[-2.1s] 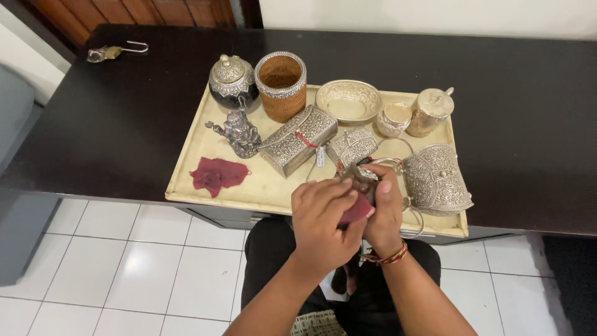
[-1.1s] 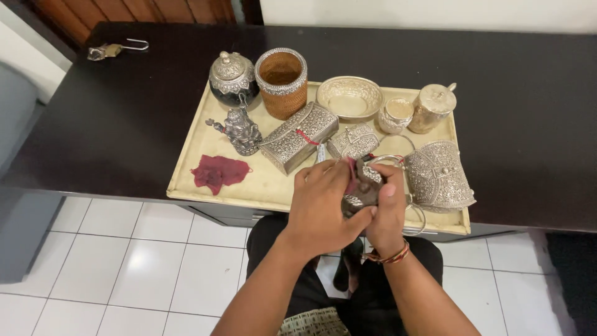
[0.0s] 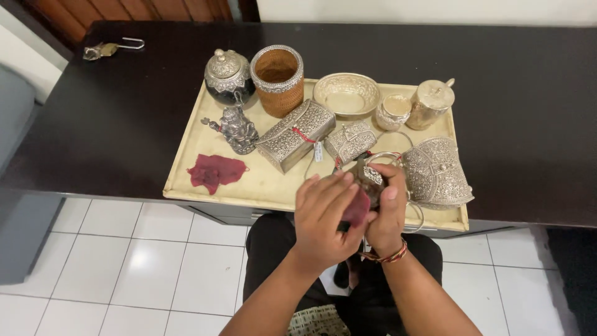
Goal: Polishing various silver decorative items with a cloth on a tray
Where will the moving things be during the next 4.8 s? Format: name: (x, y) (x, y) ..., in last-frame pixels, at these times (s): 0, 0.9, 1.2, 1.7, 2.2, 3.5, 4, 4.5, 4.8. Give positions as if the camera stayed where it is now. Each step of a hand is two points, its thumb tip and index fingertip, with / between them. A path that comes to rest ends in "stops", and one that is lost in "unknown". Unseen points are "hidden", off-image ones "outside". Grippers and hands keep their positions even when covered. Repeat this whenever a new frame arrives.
brown wooden figurine with silver trim: (367, 187) (362, 196) (357, 197) (347, 204) (353, 213) stops
maroon polishing cloth: (356, 207) (347, 186) (341, 184) (333, 175) (346, 184) (356, 193) (353, 202) stops
left hand: (376, 214)/(360, 184) (358, 194)/(352, 168) (356, 192)/(348, 185) (332, 181)/(341, 173) (353, 193)/(349, 191) (371, 209)/(370, 186) (375, 207)/(366, 194) (374, 207)/(371, 199) (372, 207)/(363, 201)
right hand: (399, 190)/(372, 167) (398, 198)/(369, 171) (389, 202)/(365, 172) (377, 209)/(353, 178) (389, 204)/(364, 182) (405, 195)/(355, 182) (395, 188)/(350, 184) (388, 187)/(343, 180) (391, 191)/(343, 180)

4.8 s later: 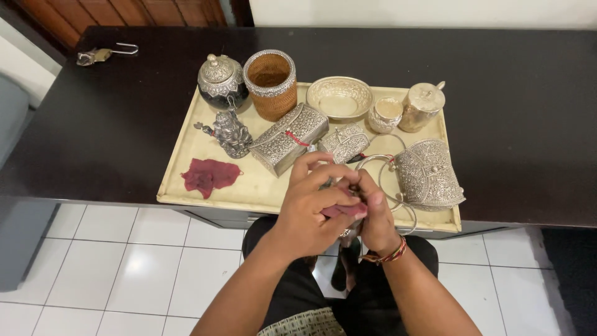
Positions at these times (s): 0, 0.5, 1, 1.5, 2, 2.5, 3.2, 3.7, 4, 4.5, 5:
brown wooden figurine with silver trim: (348, 215) (349, 216) (346, 212) (351, 214) (354, 214) (361, 211) (361, 210) (361, 209) (363, 209) (364, 209) (356, 209)
maroon polishing cloth: (343, 207) (346, 206) (320, 193) (316, 200) (324, 208) (329, 212) (327, 209) (327, 209) (326, 199) (339, 201) (325, 190)
left hand: (364, 210)/(356, 203) (365, 204)/(361, 198) (328, 186)/(332, 185) (346, 203)/(334, 197) (353, 203)/(345, 198) (354, 200)/(350, 201) (362, 200)/(348, 199) (358, 195)/(348, 200) (360, 194)/(343, 189) (356, 199)/(347, 176) (341, 188)/(341, 180)
right hand: (384, 193)/(337, 183) (385, 187)/(340, 182) (389, 185)/(346, 179) (391, 177)/(345, 178) (395, 175)/(346, 177) (396, 172)/(347, 176) (399, 170)/(348, 177) (395, 173)/(348, 180) (400, 179)/(352, 183) (394, 178)/(350, 176) (371, 203)/(350, 181)

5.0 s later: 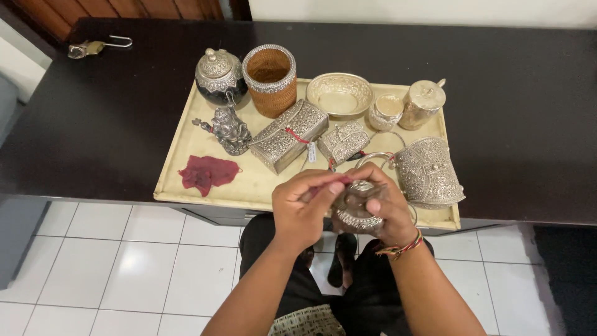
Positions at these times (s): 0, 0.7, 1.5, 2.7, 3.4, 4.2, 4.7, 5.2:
brown wooden figurine with silver trim: (357, 206) (374, 189) (375, 189) (362, 192) (364, 192) (367, 190) (367, 196) (362, 185)
maroon polishing cloth: (326, 187) (350, 191) (347, 207) (330, 197) (338, 188) (338, 197) (339, 200) (338, 194)
left hand: (343, 185)/(343, 177) (382, 217)/(354, 176) (376, 215)/(353, 188) (370, 222)/(358, 178) (373, 216)/(348, 178) (376, 216)/(341, 183) (385, 231)/(366, 182) (375, 207)/(344, 183)
right hand: (373, 200)/(351, 178) (397, 181)/(377, 162) (391, 185)/(381, 166) (378, 193)/(368, 165) (377, 189)/(372, 166) (381, 189)/(375, 168) (390, 195)/(375, 171) (364, 183)/(372, 160)

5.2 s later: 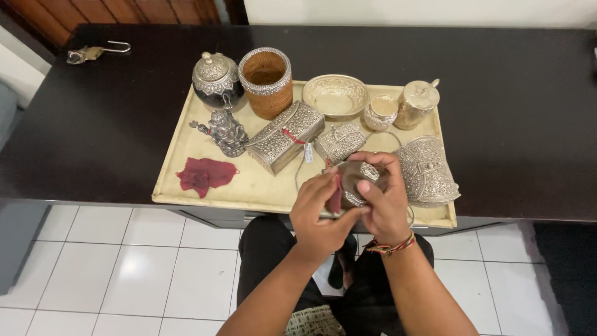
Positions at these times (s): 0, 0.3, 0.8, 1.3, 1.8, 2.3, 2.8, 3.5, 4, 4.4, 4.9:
brown wooden figurine with silver trim: (358, 185) (369, 195) (367, 199) (367, 200) (358, 204) (361, 188) (355, 192) (349, 197) (341, 201) (338, 199) (343, 203)
maroon polishing cloth: (334, 194) (347, 184) (341, 189) (345, 194) (344, 184) (338, 181) (336, 174) (332, 177) (326, 182) (323, 184) (328, 182)
left hand: (371, 206)/(340, 182) (342, 191)/(349, 163) (357, 197)/(353, 173) (344, 191)/(352, 172) (342, 189)/(353, 183) (344, 186)/(342, 170) (327, 175)/(348, 174) (324, 201)/(337, 176) (324, 205)/(334, 177) (321, 212)/(333, 178) (323, 215)/(338, 180)
right hand: (359, 183)/(368, 160) (385, 193)/(382, 172) (391, 193)/(382, 178) (388, 195)/(373, 179) (375, 191)/(367, 174) (347, 202)/(357, 160) (335, 207)/(350, 169) (346, 205)/(362, 178) (350, 228)/(372, 197) (318, 210)/(352, 165) (323, 210)/(352, 182)

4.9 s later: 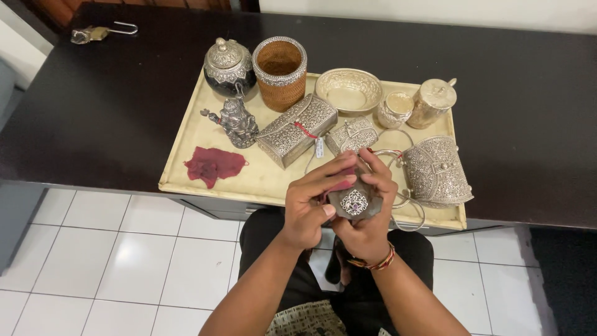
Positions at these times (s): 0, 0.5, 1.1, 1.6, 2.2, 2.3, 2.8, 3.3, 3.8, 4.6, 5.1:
maroon polishing cloth: (342, 177) (344, 179) (344, 178) (344, 180) (344, 184) (345, 186) (333, 188) (331, 190) (331, 183) (341, 180) (350, 179)
left hand: (337, 211)/(353, 176) (341, 204)/(357, 174) (345, 198)/(356, 172) (346, 190)/(355, 178) (353, 183)/(361, 175) (355, 186)/(360, 180) (347, 184)/(356, 182) (347, 187)/(354, 185) (347, 188)/(344, 186) (354, 186)/(350, 174) (339, 179)/(356, 183)
right hand: (333, 206)/(365, 178) (338, 203)/(371, 177) (339, 200)/(372, 177) (334, 200)/(371, 179) (337, 203)/(368, 179) (336, 203)/(368, 180) (333, 205)/(365, 181) (335, 207)/(362, 181) (333, 209)/(354, 183) (338, 203)/(366, 178) (335, 203)/(366, 176)

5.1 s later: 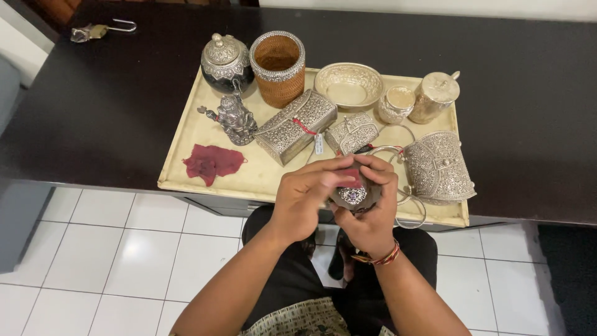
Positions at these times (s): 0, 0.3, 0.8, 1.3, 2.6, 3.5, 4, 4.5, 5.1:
left hand: (336, 177)/(354, 181) (355, 196)/(354, 181) (353, 191)/(362, 179) (356, 194)/(359, 180) (358, 199)/(364, 167) (363, 190)/(363, 176) (365, 187)/(364, 177) (367, 200)/(364, 178) (363, 189)/(360, 178)
right hand: (334, 201)/(365, 174) (337, 200)/(367, 172) (337, 198)/(366, 171) (335, 195)/(365, 172) (376, 178)/(366, 161) (369, 178)/(364, 168) (369, 177)/(363, 167) (369, 180)/(361, 169) (366, 179)/(357, 168)

